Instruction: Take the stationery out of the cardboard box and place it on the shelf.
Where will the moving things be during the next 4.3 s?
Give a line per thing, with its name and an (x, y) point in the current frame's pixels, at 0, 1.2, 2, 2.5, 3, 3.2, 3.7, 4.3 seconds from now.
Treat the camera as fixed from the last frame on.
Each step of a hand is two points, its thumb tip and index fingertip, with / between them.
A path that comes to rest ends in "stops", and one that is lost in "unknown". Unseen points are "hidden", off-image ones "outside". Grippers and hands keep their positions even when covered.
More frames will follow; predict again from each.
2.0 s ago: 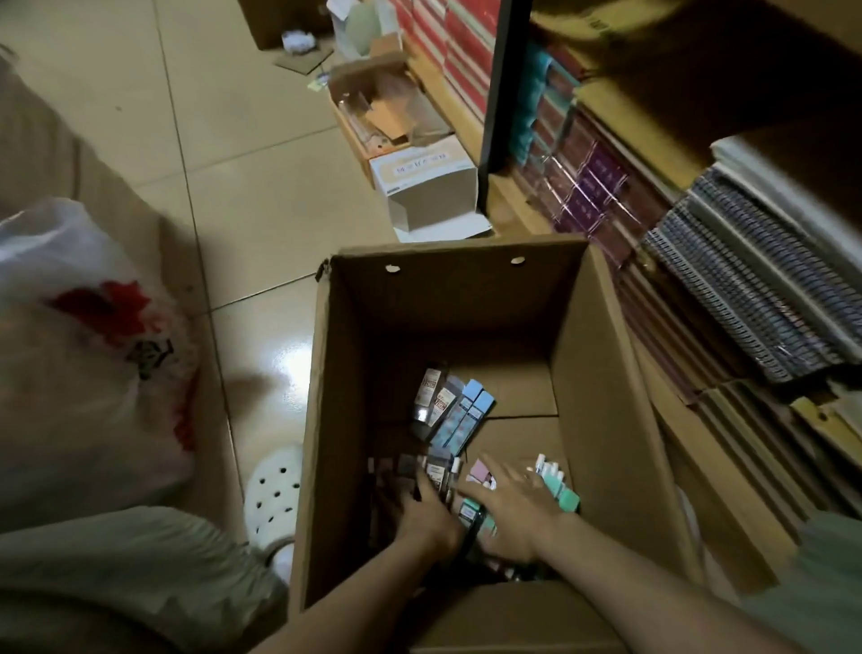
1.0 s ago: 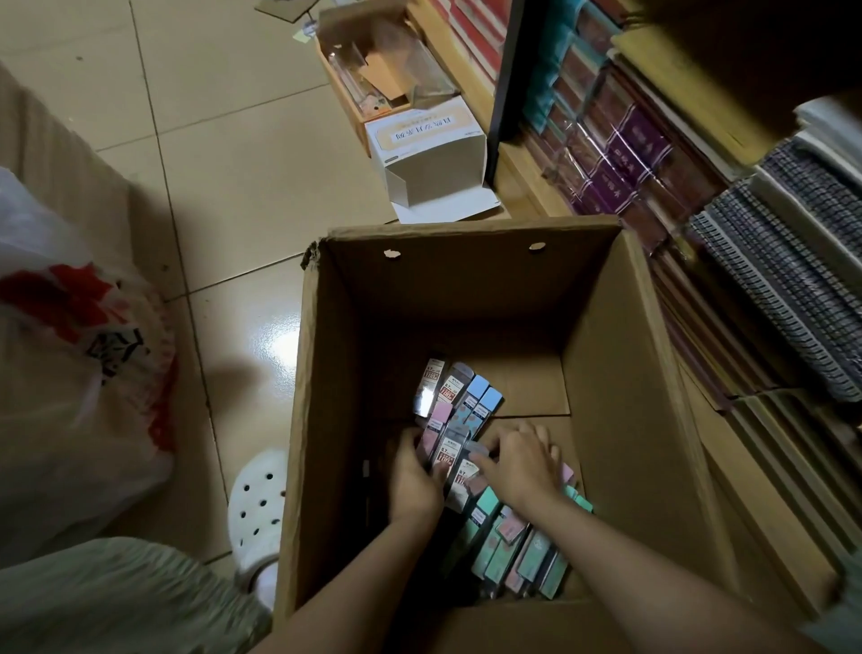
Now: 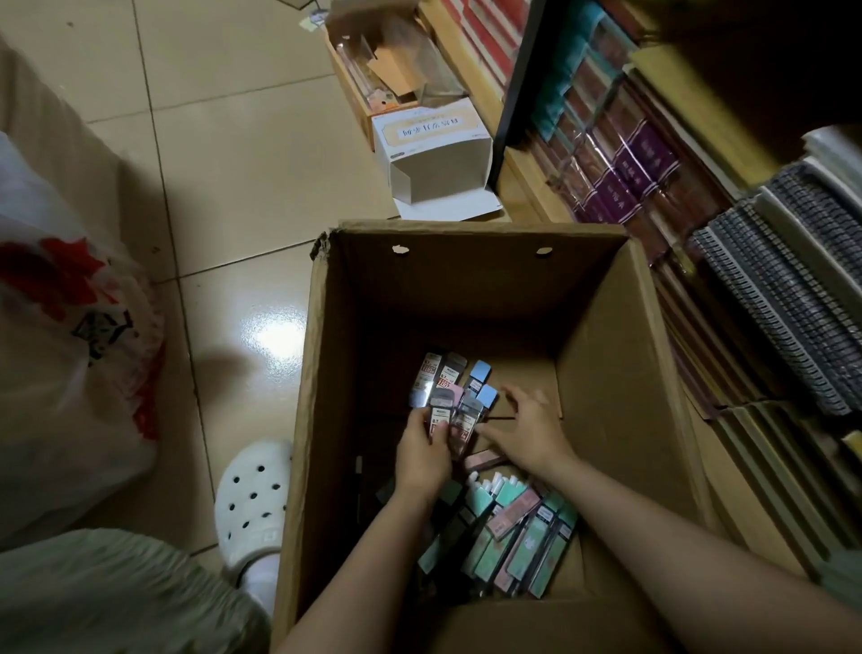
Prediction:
black pencil lead case: (466, 422) (571, 379) hidden hidden hidden hidden hidden hidden
black pencil lead case: (440, 417) (497, 358) hidden outside outside outside outside outside
blue pencil lead case: (482, 402) (564, 355) hidden hidden outside outside outside hidden
left hand: (441, 419)/(443, 411) (502, 364)/(501, 351) unknown
right hand: (476, 424)/(498, 387) (563, 367)/(562, 326) unknown

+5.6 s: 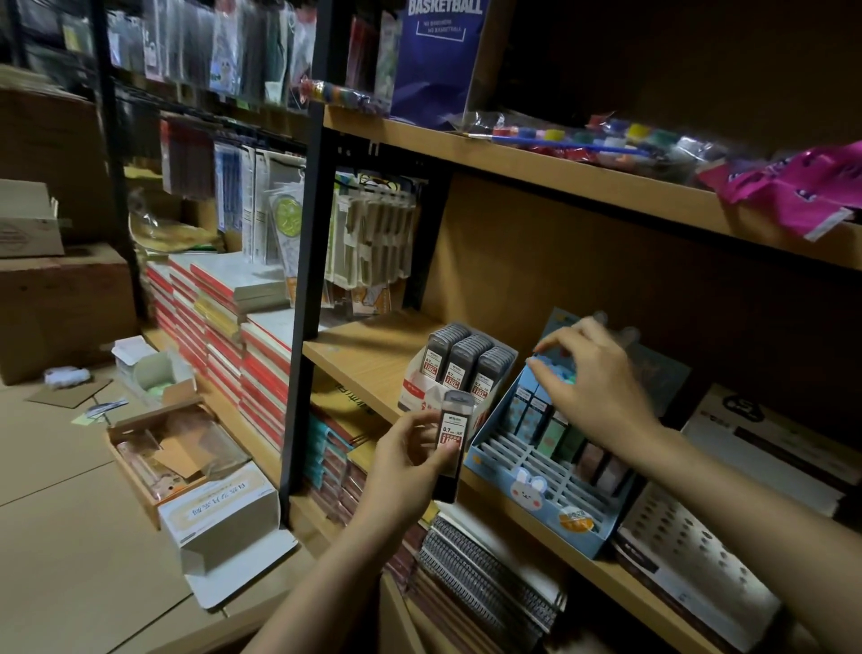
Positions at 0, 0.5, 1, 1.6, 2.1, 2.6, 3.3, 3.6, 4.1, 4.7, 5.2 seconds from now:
black pencil lead case: (451, 438) (500, 347) (479, 375) (480, 386) stops
left hand: (452, 442)/(449, 415) (473, 444)/(461, 386) (468, 443)/(465, 391) (465, 468)/(466, 403) outside outside outside outside outside outside outside
right hand: (526, 362)/(536, 355) (517, 311)/(527, 307) (483, 347)/(492, 341) (494, 394)/(489, 363) outside outside outside outside outside outside outside

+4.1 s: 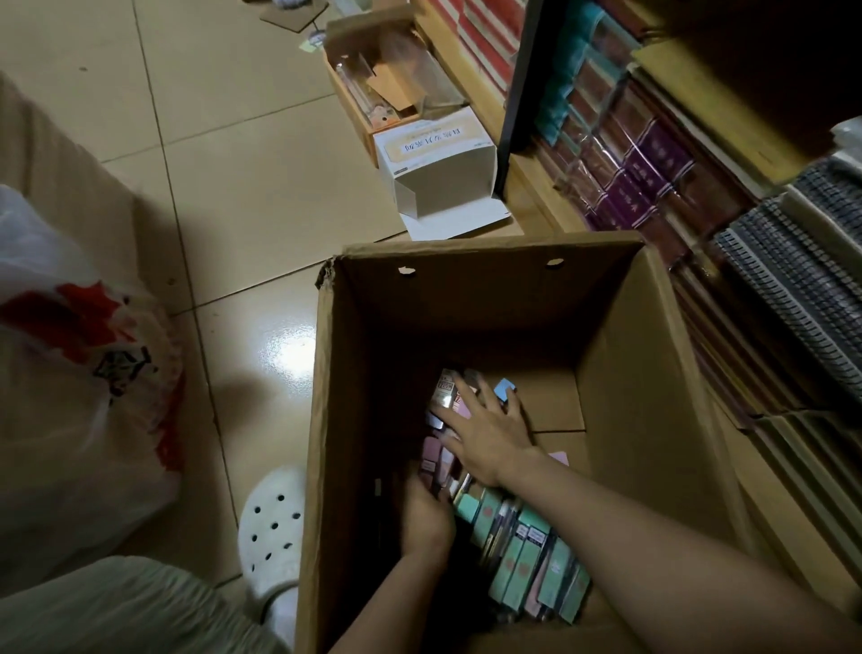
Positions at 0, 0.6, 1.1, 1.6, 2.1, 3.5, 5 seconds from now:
black pencil lead case: (442, 396) (509, 407) (502, 403) (518, 393) (649, 348) hidden outside
blue pencil lead case: hidden (474, 446) (442, 451) (467, 420) (553, 313) outside hidden
pink pencil lead case: (430, 458) (441, 450) (427, 452) (445, 417) (524, 299) outside hidden
left hand: (444, 485)/(412, 456) (458, 476)/(442, 445) (438, 468)/(428, 465) (470, 430)/(467, 427) (555, 345)/(535, 319) unknown
right hand: (439, 428)/(430, 397) (508, 417)/(519, 377) (484, 415)/(522, 358) (516, 400)/(524, 354) (657, 336)/(691, 258) unknown

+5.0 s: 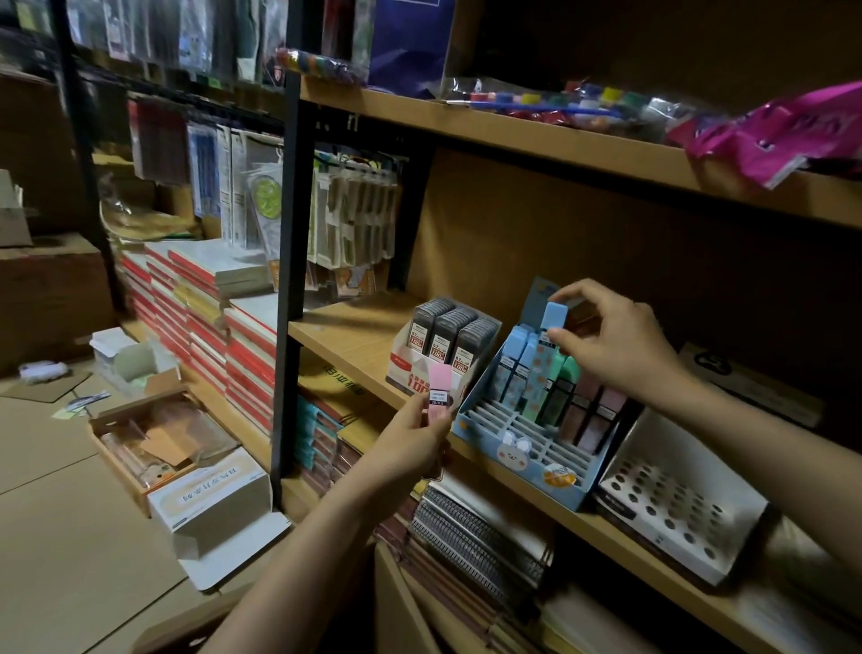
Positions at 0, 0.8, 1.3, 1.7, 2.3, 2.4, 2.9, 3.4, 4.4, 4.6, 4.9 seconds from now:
blue pencil lead case: (544, 351) (501, 369) (513, 372) (522, 375) stops
pink pencil lead case: (439, 398) (444, 421) (489, 425) (602, 373) (579, 409) stops
left hand: (451, 409)/(459, 399) (456, 426)/(450, 417) (500, 435)/(495, 418) (539, 485)/(534, 426) (534, 508)/(539, 446) (533, 509)/(539, 446) (526, 533)/(534, 459) outside outside outside outside
right hand: (546, 331)/(550, 302) (501, 365)/(513, 344) (488, 404)/(491, 368) (605, 354)/(623, 326) (579, 404)/(595, 386) (575, 408)/(588, 387) (598, 420)/(598, 393) outside outside outside outside

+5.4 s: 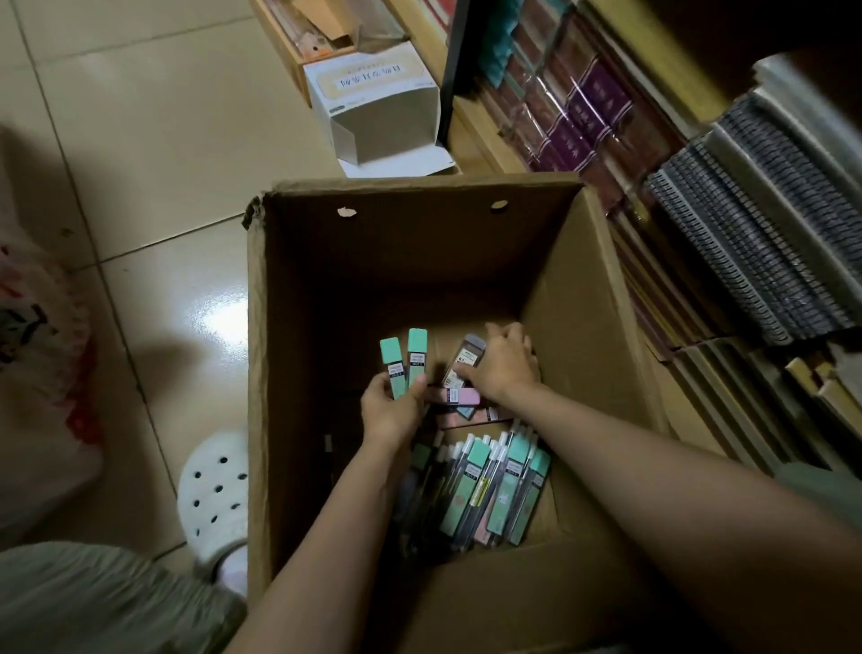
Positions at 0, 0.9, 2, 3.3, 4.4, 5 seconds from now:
black pencil lead case: (465, 360) (622, 268) hidden outside outside outside
green pencil lead case: (416, 364) (540, 279) hidden outside hidden hidden
green pencil lead case: (395, 369) (511, 267) outside outside hidden hidden
left hand: (420, 374)/(411, 369) (540, 293)/(525, 271) outside outside unknown
right hand: (454, 364)/(486, 326) (634, 243)/(656, 192) unknown

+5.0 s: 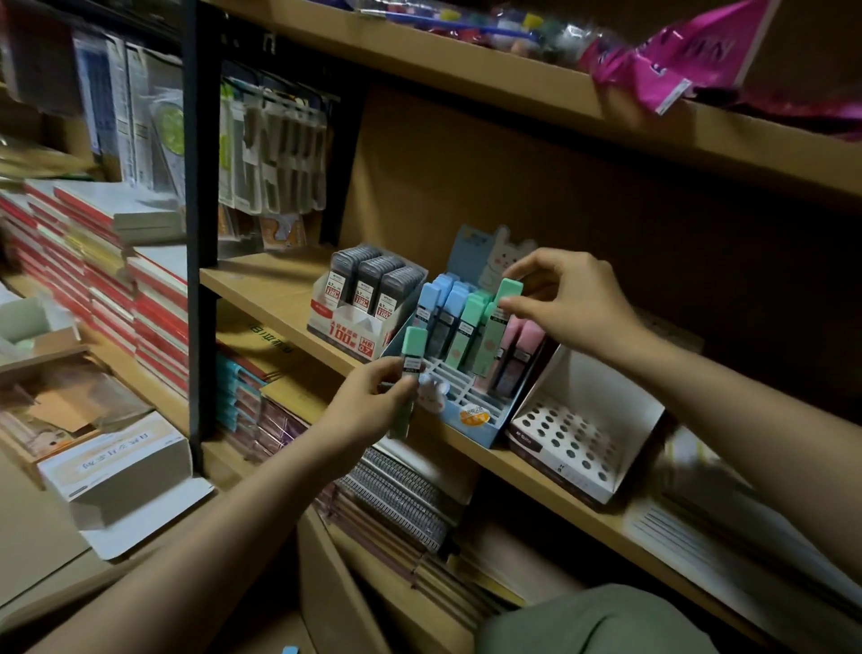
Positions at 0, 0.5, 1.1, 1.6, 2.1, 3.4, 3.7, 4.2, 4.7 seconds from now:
green pencil lead case: (497, 324) (477, 333) (478, 344) (475, 348) (475, 348) (475, 348) hidden hidden hidden
green pencil lead case: (409, 371) (411, 369) (405, 359) (432, 355) (468, 321) (455, 353) hidden hidden hidden
left hand: (413, 377)/(430, 369) (413, 369)/(426, 361) (406, 356)/(417, 346) (432, 361)/(442, 346) (443, 419)/(445, 371) (350, 621)/(367, 582) outside outside outside
right hand: (498, 303)/(503, 277) (474, 301)/(481, 288) (485, 306)/(490, 307) (439, 321)/(440, 298) (478, 286)/(490, 282) (382, 546)/(381, 520) outside/(340, 580) outside/(341, 566) outside/(339, 569)

